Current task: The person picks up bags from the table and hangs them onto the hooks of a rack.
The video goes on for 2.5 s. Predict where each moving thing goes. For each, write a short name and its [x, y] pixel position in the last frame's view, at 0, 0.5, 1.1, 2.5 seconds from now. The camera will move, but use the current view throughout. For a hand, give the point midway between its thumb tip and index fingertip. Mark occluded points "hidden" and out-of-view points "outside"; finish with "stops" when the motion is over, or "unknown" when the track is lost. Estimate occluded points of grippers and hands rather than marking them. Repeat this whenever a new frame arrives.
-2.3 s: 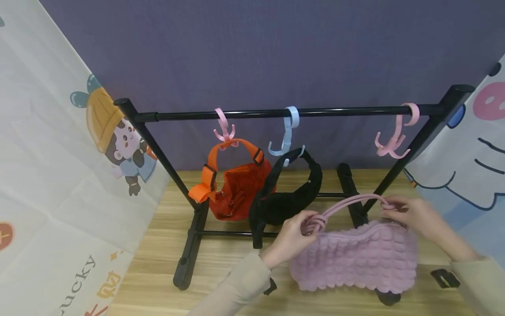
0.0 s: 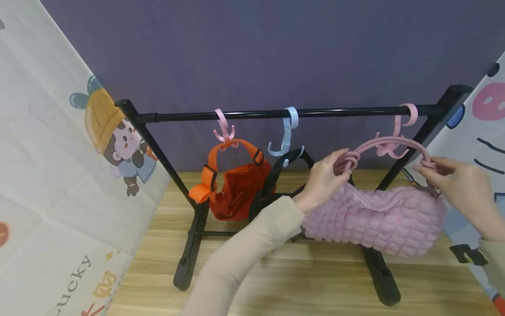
left hand: [353, 160] [353, 161] [351, 166] [353, 179]
right hand: [430, 169] [428, 169] [423, 174] [410, 176]

